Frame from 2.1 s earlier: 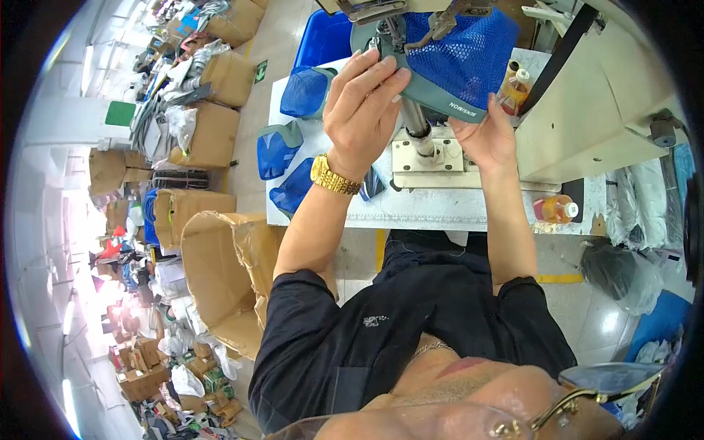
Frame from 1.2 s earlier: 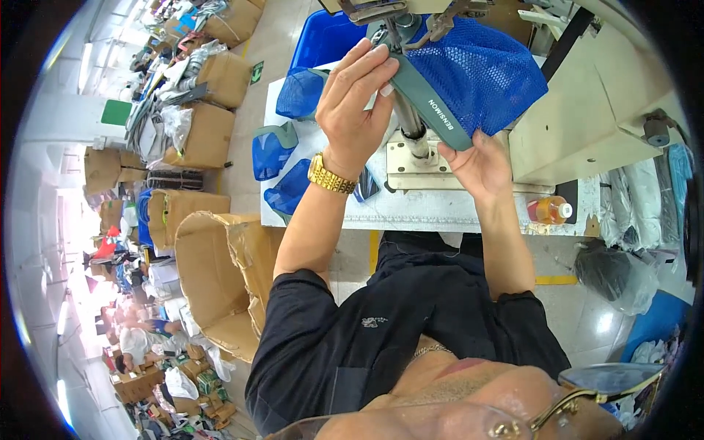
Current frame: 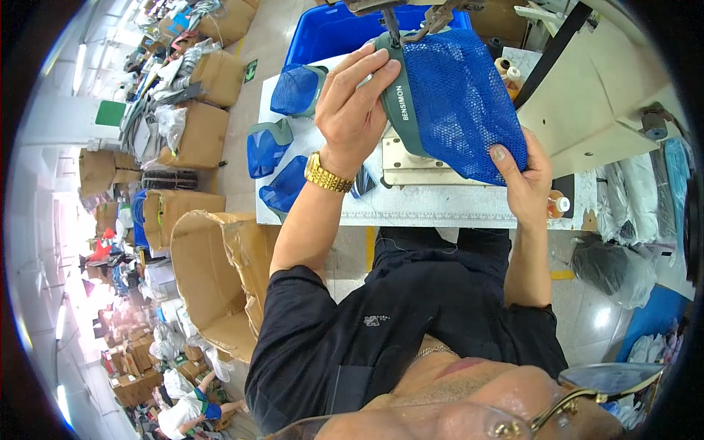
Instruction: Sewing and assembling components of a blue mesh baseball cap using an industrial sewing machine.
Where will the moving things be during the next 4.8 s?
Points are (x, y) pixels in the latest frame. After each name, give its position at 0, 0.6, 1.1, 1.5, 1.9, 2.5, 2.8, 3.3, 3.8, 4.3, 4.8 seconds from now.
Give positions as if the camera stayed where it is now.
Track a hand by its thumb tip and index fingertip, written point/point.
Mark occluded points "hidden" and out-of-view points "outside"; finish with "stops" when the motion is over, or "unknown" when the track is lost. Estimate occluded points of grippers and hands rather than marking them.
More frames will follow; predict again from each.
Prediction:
blue mesh pouch with gray-green trim: (451, 101) (453, 101) (454, 98) (455, 87) (456, 81) (452, 74) (450, 70) (436, 76) (439, 91) (431, 106) (408, 110)
left hand: (387, 77)/(398, 64) (390, 78)/(396, 63) (387, 76)/(396, 60) (389, 77)/(397, 61) (386, 75)/(396, 58) (391, 78)/(398, 58) (400, 88)/(406, 70) (392, 82)/(403, 65) (411, 97)/(401, 61) (402, 85)/(389, 60) (387, 64)/(375, 51)
right hand: (491, 148)/(494, 125) (491, 145)/(496, 115) (495, 136)/(499, 106) (497, 116)/(498, 88) (497, 97)/(496, 74) (490, 72)/(487, 47) (486, 67)/(482, 47) (444, 75)/(453, 54) (449, 70)/(433, 45) (447, 86)/(428, 45) (431, 93)/(422, 41)

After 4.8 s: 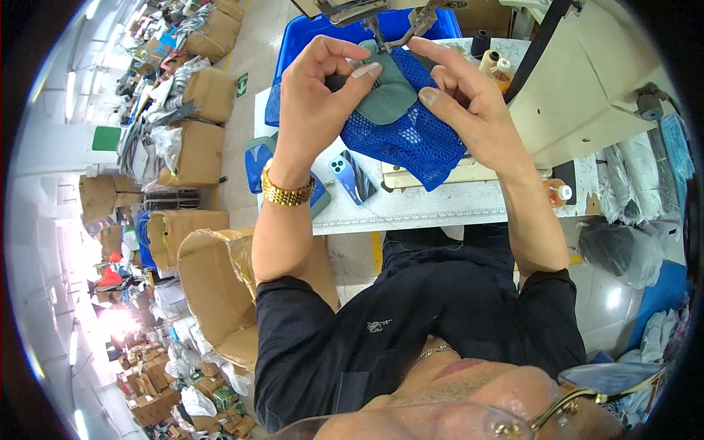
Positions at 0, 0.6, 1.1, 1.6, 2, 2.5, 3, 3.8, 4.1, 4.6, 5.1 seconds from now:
blue mesh pouch with gray-green trim: (401, 115) (377, 110) (372, 108) (371, 106) (374, 103) (366, 106) (380, 105) (393, 100) (392, 96) (394, 94) (397, 87)
left hand: (376, 71)/(363, 58) (378, 93)/(352, 49) (374, 86)/(357, 50) (372, 74)/(365, 40) (375, 67)/outside (369, 62)/(358, 48) (366, 65)/(361, 54) (375, 64)/(358, 57) (376, 68)/(366, 54) (374, 59)/(360, 50) (379, 52)/(360, 49)
right hand: (423, 96)/(409, 44) (402, 98)/(405, 52) (395, 91)/(400, 46) (398, 77)/(398, 38) (430, 59)/(424, 40) (387, 112)/(387, 98) (393, 78)/(402, 54) (399, 78)/(407, 49) (400, 76)/(406, 49) (403, 68)/(414, 51) (411, 60)/(414, 46)

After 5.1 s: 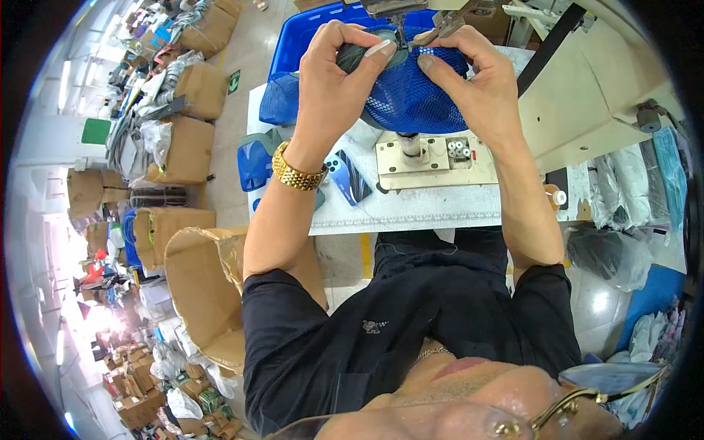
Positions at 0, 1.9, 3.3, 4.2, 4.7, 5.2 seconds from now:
blue mesh pouch with gray-green trim: (407, 88) (409, 64) (369, 95) (399, 100) (406, 107) (409, 111)
left hand: (392, 52)/(372, 47) (398, 11)/(398, 20) (378, 63)/(392, 34) (383, 72)/(381, 52) (394, 79)/(391, 54) (414, 99)/(394, 57)

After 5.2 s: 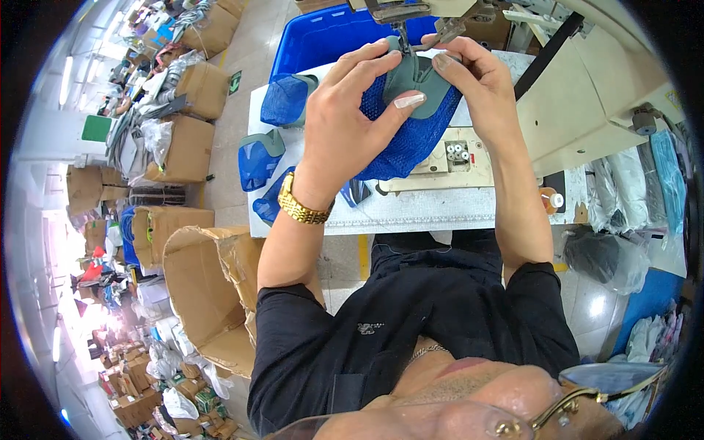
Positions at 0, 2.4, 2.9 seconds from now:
blue mesh pouch with gray-green trim: (409, 112) (394, 105) (396, 106)
left hand: (415, 101)/(396, 59) (396, 76)/(379, 44) (407, 75)/(391, 41)

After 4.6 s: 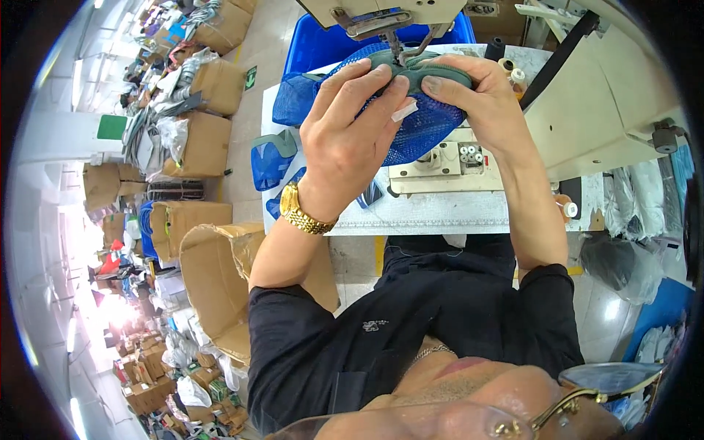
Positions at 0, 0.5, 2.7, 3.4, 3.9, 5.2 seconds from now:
blue mesh pouch with gray-green trim: (412, 110) (406, 107) (399, 82) (399, 72) (395, 65) (377, 81)
left hand: (393, 106)/(404, 83) (391, 95)/(402, 75) (405, 89)/(387, 69) (396, 88)/(389, 57) (389, 77)/(384, 50) (375, 68)/(369, 55)

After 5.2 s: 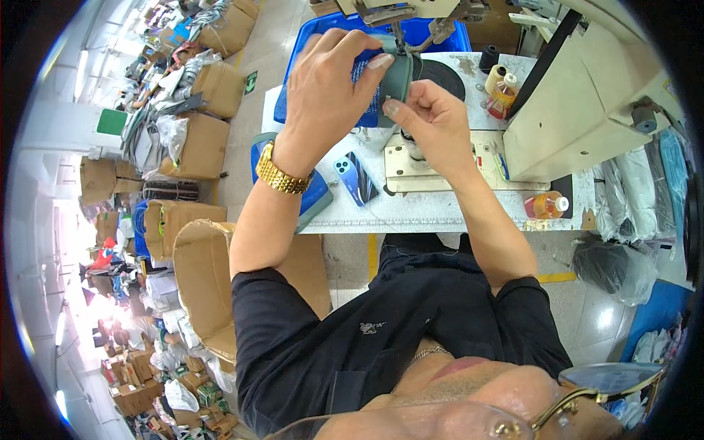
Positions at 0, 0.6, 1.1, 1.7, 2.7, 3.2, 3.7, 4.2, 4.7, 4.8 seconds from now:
blue mesh pouch with gray-green trim: (380, 75) (369, 110) (363, 106) (363, 99) (362, 94) (366, 97) (363, 103) (374, 115) (389, 122) (391, 124)
left hand: (379, 62)/(373, 50) (391, 84)/(393, 58) (391, 94)/(393, 60) (392, 100)/(393, 61) (393, 92)/(394, 49) (394, 83)/(390, 43) (390, 67)/(391, 43) (392, 55)/(403, 37) (399, 71)/(391, 35) (416, 106)/(392, 41)
right hand: (387, 106)/(392, 96) (396, 117)/(397, 80) (399, 106)/(395, 77) (409, 96)/(399, 75) (413, 84)/(400, 74) (408, 82)/(416, 57) (399, 76)/(412, 53) (404, 72)/(416, 47) (414, 82)/(418, 63) (418, 84)/(415, 72)

